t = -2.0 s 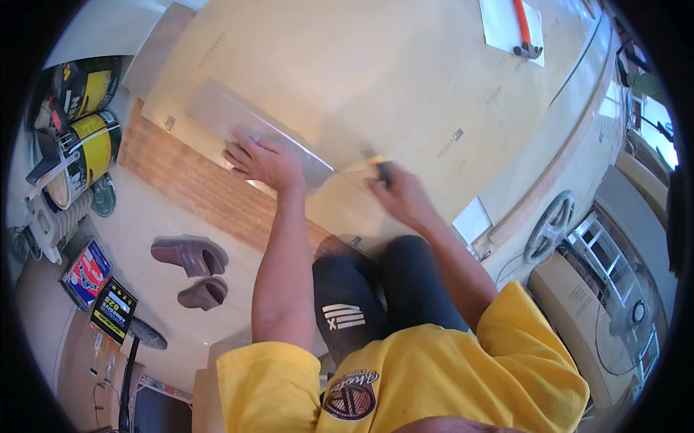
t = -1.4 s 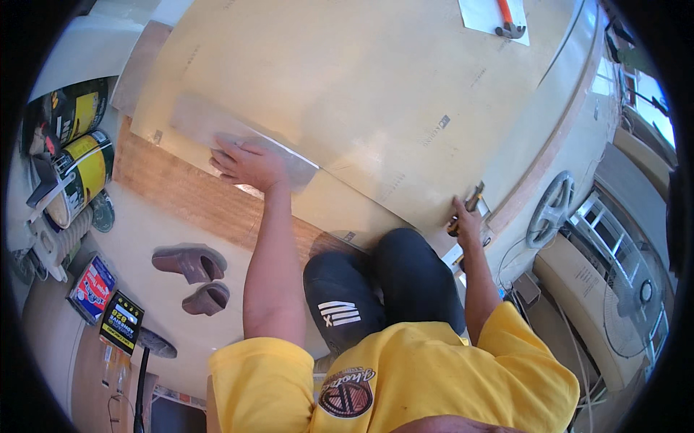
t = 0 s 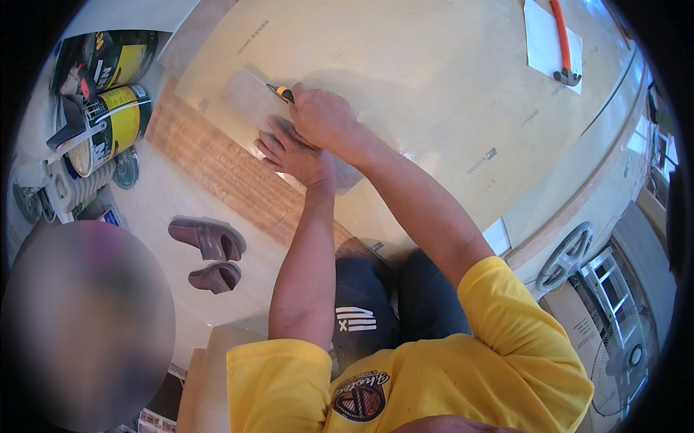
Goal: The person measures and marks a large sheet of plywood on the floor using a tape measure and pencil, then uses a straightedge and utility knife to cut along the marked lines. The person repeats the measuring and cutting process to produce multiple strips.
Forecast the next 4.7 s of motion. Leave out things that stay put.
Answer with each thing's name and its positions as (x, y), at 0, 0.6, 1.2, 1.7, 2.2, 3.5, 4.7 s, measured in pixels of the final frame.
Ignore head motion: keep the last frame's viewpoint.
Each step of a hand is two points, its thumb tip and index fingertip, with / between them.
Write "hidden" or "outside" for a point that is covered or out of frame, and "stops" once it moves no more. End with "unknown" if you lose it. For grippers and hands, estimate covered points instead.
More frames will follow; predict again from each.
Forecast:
metal straightedge: (288, 128) (295, 125) (292, 124) (291, 126) (291, 124) (229, 93) (237, 89)
yellow and black utility knife: (286, 94) (363, 164) (480, 224) (557, 287) (506, 267) (301, 122) (302, 137)
large thin plywood sheet: (418, 97) (418, 97) (495, 31) (467, 90) (390, 70) stops
left hand: (313, 122)/(267, 119) (294, 132)/(269, 121) (281, 127)/(260, 114) (290, 130)/(266, 122) (304, 121)/(268, 118) (239, 80)/(194, 79) (215, 81)/(186, 79)
right hand: (296, 108)/(306, 104) (373, 180)/(378, 174) (476, 221)/(473, 225) (559, 272)/(559, 251) (501, 262)/(502, 259) (294, 146)/(307, 121) (286, 154)/(305, 116)

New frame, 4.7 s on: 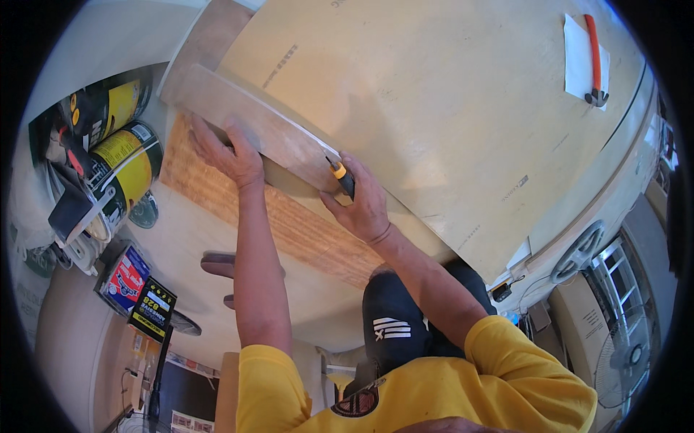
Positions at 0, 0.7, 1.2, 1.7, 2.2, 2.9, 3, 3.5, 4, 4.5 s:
yellow and black utility knife: (344, 178) (347, 180) (346, 179) (345, 178) (348, 175) (343, 171) (345, 176) (352, 145) (246, 75) (256, 85)
left hand: (235, 118)/(197, 114) (235, 123)/(200, 120) (233, 120)/(196, 118) (238, 118)/(201, 114) (240, 115)/(202, 110) (246, 115)/(219, 111) (247, 116)/(220, 112) (253, 119)/(227, 112) (259, 115)/(232, 113) (264, 111)/(230, 109)
right hand: (326, 193)/(347, 157) (326, 199)/(346, 170) (328, 195)/(346, 169) (326, 194)/(346, 170) (326, 192)/(346, 169) (327, 191)/(347, 168) (328, 193)/(348, 171) (337, 165)/(351, 141) (256, 85)/(270, 79) (274, 103)/(284, 94)

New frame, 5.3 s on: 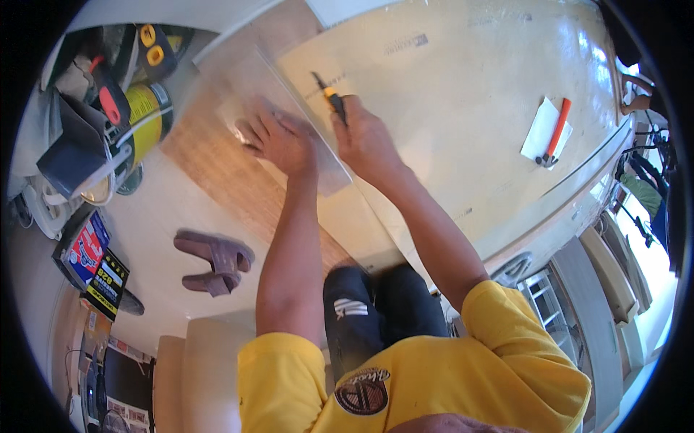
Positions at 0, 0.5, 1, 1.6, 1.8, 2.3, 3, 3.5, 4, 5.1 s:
yellow and black utility knife: (333, 100) (287, 80) (339, 156) (293, 82) (288, 82) (304, 109) (306, 87) (285, 81) (350, 167) (387, 123)
right hand: (333, 122)/(345, 119) (292, 98)/(306, 96) (345, 168)/(353, 167) (298, 97)/(311, 95) (293, 98)/(306, 95) (311, 128)/(322, 126) (308, 103)/(323, 104) (295, 108)/(305, 100) (355, 175)/(362, 175) (377, 154)/(388, 147)

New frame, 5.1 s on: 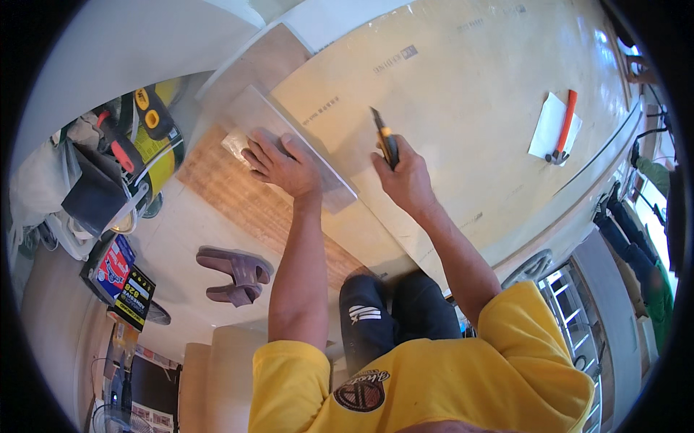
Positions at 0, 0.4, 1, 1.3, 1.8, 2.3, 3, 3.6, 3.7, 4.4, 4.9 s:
metal straightedge: (293, 147) (300, 151) (271, 182) (279, 239) (292, 254) (307, 276) stops
yellow and black utility knife: (386, 139) (415, 241) (471, 280) (449, 285) (399, 249) (395, 290) (393, 309) (472, 299) (457, 294) (471, 334) (437, 287)
large thin plywood sheet: (461, 124) (454, 138) (495, 153) (475, 157) stops
narrow plywood strip: (342, 222) (342, 222) (342, 222) (342, 222) (353, 228) (370, 299) (375, 307) (386, 324) (384, 328) (525, 297) (507, 256)
left hand: (288, 136)/(255, 132) (306, 128)/(250, 129) (256, 179)/(222, 169) (273, 243)/(251, 230) (306, 269)/(289, 254) (317, 282)/(292, 260) (353, 270)/(354, 258) (308, 318)/(307, 302) (311, 323)/(312, 306) (505, 341)/(518, 315) (359, 229)/(351, 217)
right hand: (379, 169)/(389, 161) (407, 256)/(416, 240) (468, 290)/(474, 276) (436, 294)/(447, 285) (385, 263)/(405, 250) (401, 296)/(404, 295) (405, 313)/(406, 314) (468, 297)/(463, 288) (454, 296)/(450, 285) (477, 327)/(479, 319) (450, 281)/(447, 281)

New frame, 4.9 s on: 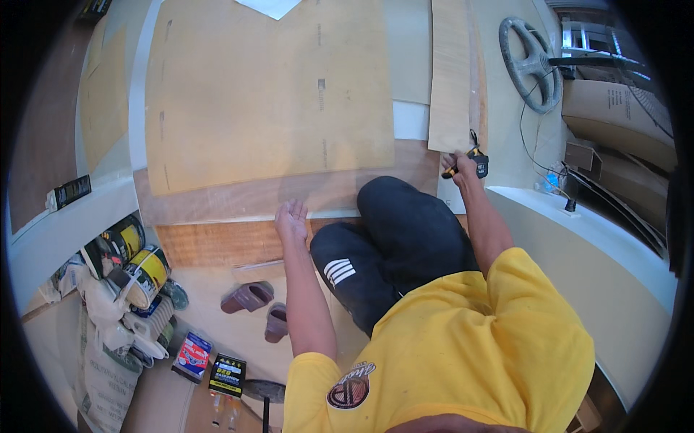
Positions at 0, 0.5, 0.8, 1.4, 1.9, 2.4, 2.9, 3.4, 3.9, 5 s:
metal straightedge: (264, 267) (264, 267) (264, 267) (264, 267) (264, 267) (264, 267) (279, 268) (279, 263) (280, 265) hidden
yellow and black utility knife: (452, 170) (409, 137) (404, 136) (421, 67) outside outside outside (468, 43) (449, 143) hidden
large thin plywood sheet: (271, 81) (265, 78) (266, 67) (274, 44) outside outside outside (283, 24) (277, 80) (277, 80)
left hand: (284, 202)/(284, 200) (277, 168)/(285, 172) (273, 166)/(284, 170) (223, 161)/(225, 155) outside (162, 82)/(153, 79) (296, 273)/(296, 286) (291, 272)/(290, 281) (269, 267)/(263, 273) (243, 75)/(222, 69)
right hand: (455, 152)/(455, 155) (395, 135)/(404, 137) (390, 134)/(399, 135) (395, 64)/(390, 50) outside outside outside (450, 23)/(442, 25) (441, 149)/(445, 136) outside

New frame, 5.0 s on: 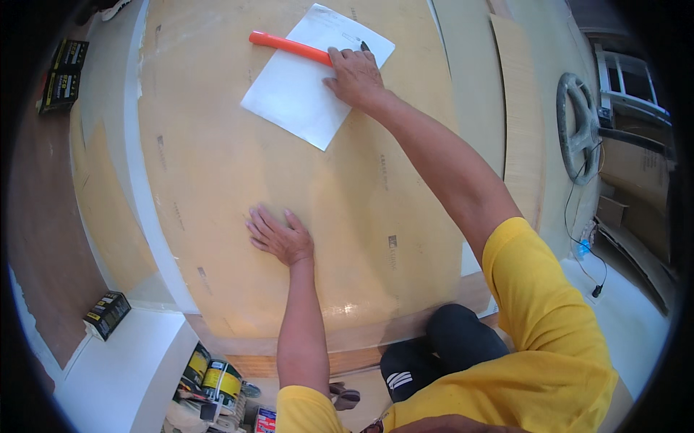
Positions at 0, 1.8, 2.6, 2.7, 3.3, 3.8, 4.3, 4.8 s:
orange-handled claw hammer: (309, 52) (499, 98) stops
white sheet of paper: (314, 78) (328, 73) (304, 111) (303, 113) (284, 147) (298, 146) (294, 142) (279, 147)
left hand: (286, 212)/(257, 207) (293, 224)/(262, 217) (306, 211)/(273, 205) (305, 211)/(272, 205) (298, 217)/(266, 210) (281, 225)/(255, 222) (343, 185)/(338, 161) (265, 179)/(239, 167)
right hand: (331, 74)/(332, 56) (244, 121)/(243, 110) (267, 74)/(245, 61) (270, 108)/(252, 98) (267, 240)/(261, 226) (302, 210)/(294, 172) (303, 205)/(293, 168) (300, 213)/(290, 172)

